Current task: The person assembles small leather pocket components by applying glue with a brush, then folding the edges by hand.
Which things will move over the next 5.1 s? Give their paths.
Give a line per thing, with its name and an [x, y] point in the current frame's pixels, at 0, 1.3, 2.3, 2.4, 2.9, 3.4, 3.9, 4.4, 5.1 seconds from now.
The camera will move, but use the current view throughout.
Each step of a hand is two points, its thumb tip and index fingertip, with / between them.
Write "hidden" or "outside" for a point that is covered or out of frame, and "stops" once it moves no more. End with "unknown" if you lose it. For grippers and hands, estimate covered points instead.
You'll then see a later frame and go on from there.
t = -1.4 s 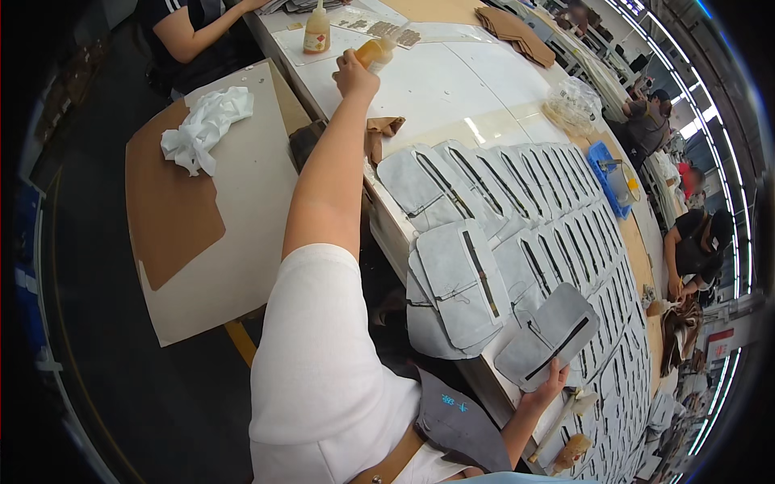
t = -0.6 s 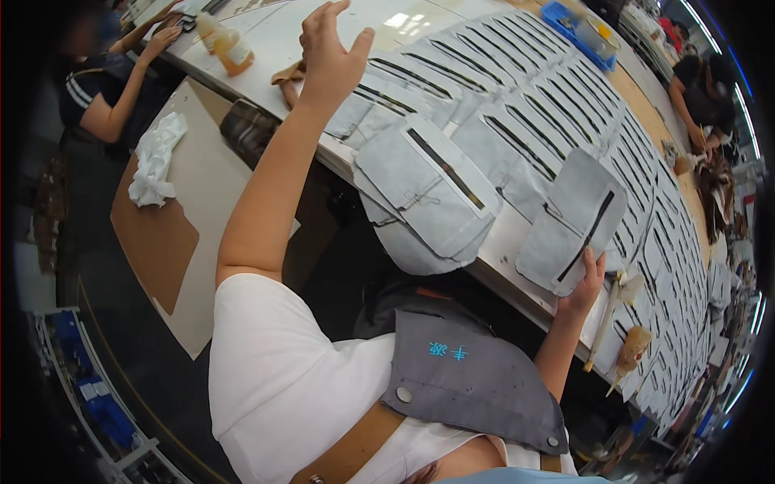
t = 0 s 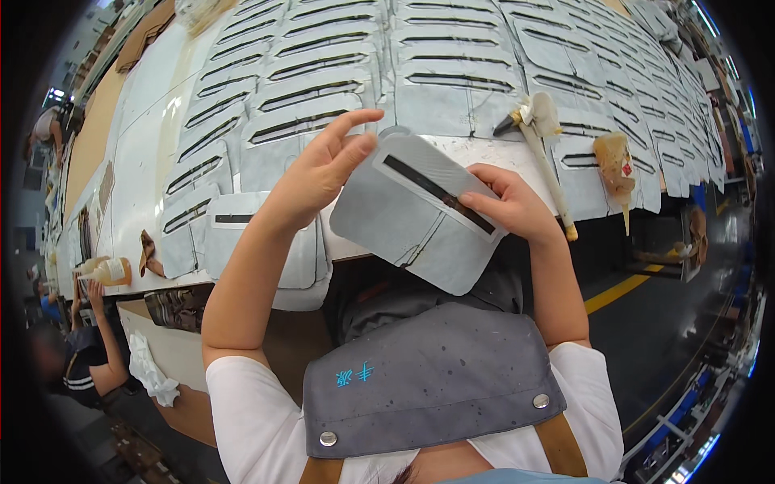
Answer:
grey leather pocket panel with slot: [418, 211] [432, 214] [428, 211] [429, 208] [437, 204] stops
left hand: [379, 148]/[389, 123] [463, 208]/[471, 186] [404, 149]/[416, 116] [361, 185]/[370, 149] [370, 184]/[371, 173] [358, 190]/[372, 174] [366, 204]/[376, 195] [347, 214]/[363, 202] [348, 202]/[365, 195]
right hand: [463, 194]/[451, 178] [484, 177]/[473, 152] [499, 204]/[492, 189] [502, 201]/[493, 186] [413, 226]/[392, 200] [415, 222]/[383, 198] [415, 220]/[390, 186] [414, 223]/[387, 201] [415, 214]/[378, 202]

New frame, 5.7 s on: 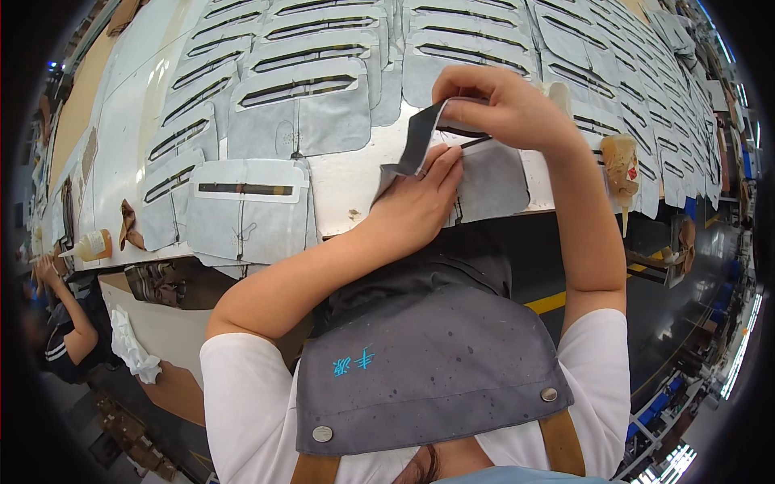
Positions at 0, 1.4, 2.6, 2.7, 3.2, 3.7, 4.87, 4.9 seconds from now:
grey leather pocket panel with slot: [458, 167] [460, 164] [485, 126] [484, 126] [484, 125] [484, 124] [435, 170] [437, 170]
small amber glue bottle: [93, 246] [98, 243] [73, 223] [72, 220] [89, 208] [83, 202] [92, 231] [92, 231]
left hand: [450, 197]/[460, 163] [108, 224]/[99, 257] [63, 234]/[82, 200] [65, 224]/[84, 204] [75, 198]/[96, 192] [76, 194]/[99, 181] [432, 163]/[452, 123] [445, 185]/[464, 148]
right hand: [442, 116]/[443, 110] [514, 156]/[505, 132] [525, 134]/[516, 110] [524, 132]/[516, 110] unknown

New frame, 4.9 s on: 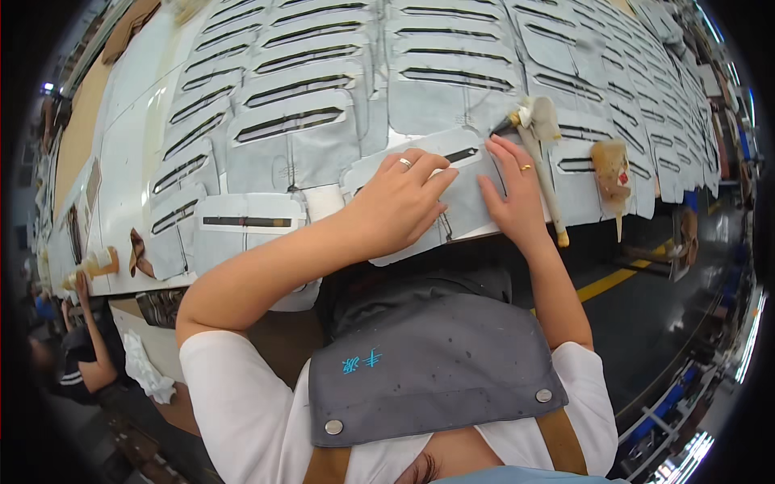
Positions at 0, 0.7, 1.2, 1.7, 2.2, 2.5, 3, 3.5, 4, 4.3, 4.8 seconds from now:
grey leather pocket panel with slot: [430, 194] [423, 206] [427, 199] [433, 199] [423, 203] [421, 203] [425, 203] [422, 202] [417, 203] [422, 203] [443, 194]
left hand: [437, 209]/[453, 173] [443, 171]/[451, 156] [436, 180]/[458, 165] [413, 198]/[439, 182] [398, 199]/[408, 185] [396, 200]/[411, 188] [397, 203]/[419, 183] [395, 201]/[408, 184] [348, 229]/[362, 207] [354, 226]/[365, 210] [389, 223]/[397, 207]
right hand: [486, 177]/[492, 142] [474, 175]/[471, 147] [475, 180]/[474, 160] [488, 186]/[474, 171] [439, 197]/[428, 180] [441, 197]/[430, 189] [447, 201]/[435, 177] [420, 204]/[415, 176] [427, 211]/[409, 192] [402, 228]/[380, 208] [539, 168]/[550, 150]

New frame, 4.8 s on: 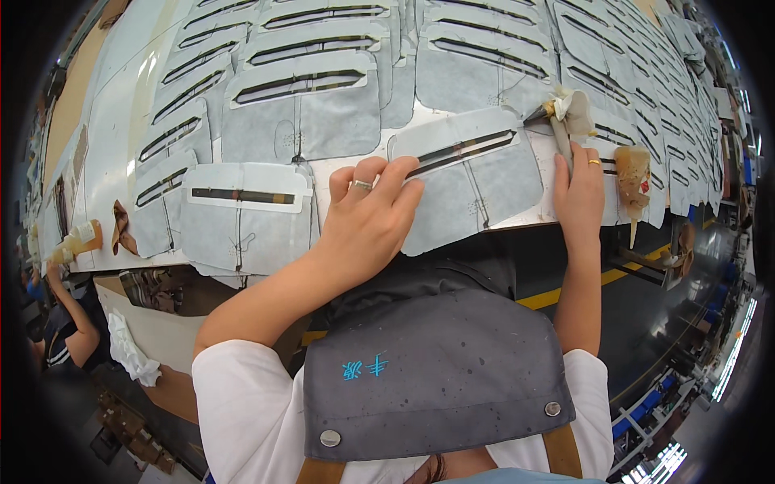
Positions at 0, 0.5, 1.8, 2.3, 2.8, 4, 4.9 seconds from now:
grey leather pocket panel with slot: [464, 179] [455, 180] [413, 122] [430, 146] [424, 148] [427, 154] [419, 157]
hammer with cloth-wrapped head: [564, 136] [536, 145] [565, 140] stops
left hand: [402, 206]/[412, 189] [444, 221]/[457, 193] [394, 176]/[395, 190] [455, 198]/[461, 170] [465, 174]/[480, 165] [422, 190]/[428, 172] [414, 203]/[427, 191]
right hand: [560, 159]/[572, 143] [538, 190]/[537, 146] [548, 161]/[548, 144] [499, 185]/[502, 161] [497, 178]/[499, 158] [456, 192]/[453, 170] [453, 199]/[445, 189]

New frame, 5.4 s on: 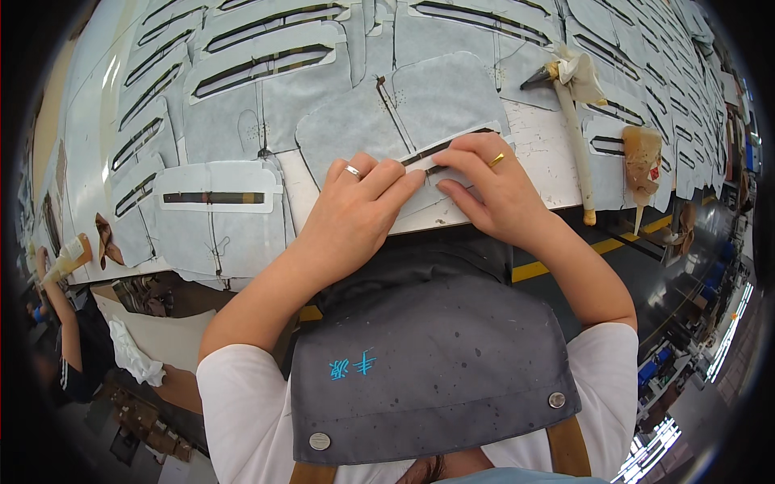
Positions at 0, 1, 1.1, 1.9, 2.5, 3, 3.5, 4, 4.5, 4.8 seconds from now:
grey leather pocket panel with slot: [402, 133] [407, 130] [401, 128] [404, 121] [407, 123] [393, 129] [380, 135] [392, 132] stops
hammer with cloth-wrapped head: [572, 115] [572, 115] [572, 115] [579, 100] [586, 116] [581, 123] [570, 128] stops
large tape-wrapped glue bottle: [642, 165] [642, 165] [642, 165] [642, 165] [642, 165] [642, 165] [637, 147] [664, 176] [607, 181] [594, 195]
left hand: [392, 198]/[416, 177] [349, 213]/[354, 189] [351, 212]/[355, 192] [428, 220]/[439, 192] [428, 223]/[439, 195] [399, 207]/[405, 190] [436, 178]/[440, 157] [450, 170]/[455, 161] stops
right hand: [450, 182]/[440, 157] [429, 195]/[410, 171] [425, 193]/[404, 168] [581, 127]/[588, 113] [574, 174]/[594, 104] [573, 158]/[581, 122] [631, 160]/[635, 154] [687, 213]/[661, 145] [602, 206]/[598, 138] [575, 224]/[597, 140]

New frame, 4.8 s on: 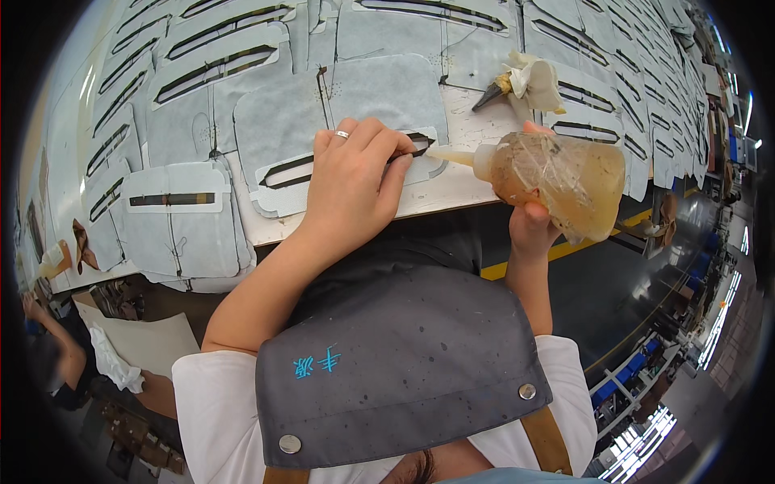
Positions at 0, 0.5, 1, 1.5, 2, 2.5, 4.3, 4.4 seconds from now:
grey leather pocket panel with slot: [339, 131] [339, 131] [340, 132] [341, 134] [342, 133] [359, 139] [324, 150] [324, 150]
large tape-wrapped glue bottle: [555, 179] [549, 198] [582, 148] [552, 148] [616, 164] [629, 168] [534, 82] [531, 82]
left hand: [400, 161]/[403, 155] [401, 159]/[403, 155] [401, 160]/[406, 154] [403, 159]/[407, 153] [402, 160]/[405, 151] [340, 104]/[339, 73] [370, 124]/[367, 114] [370, 123]/[368, 114]
right hand: [530, 210]/[558, 122] [487, 229]/[537, 129] [627, 174]/[571, 114] [512, 183]/[549, 104] [626, 192]/[621, 122] [656, 192]/[620, 131] [536, 104]/[535, 61] [519, 106]/[531, 63]

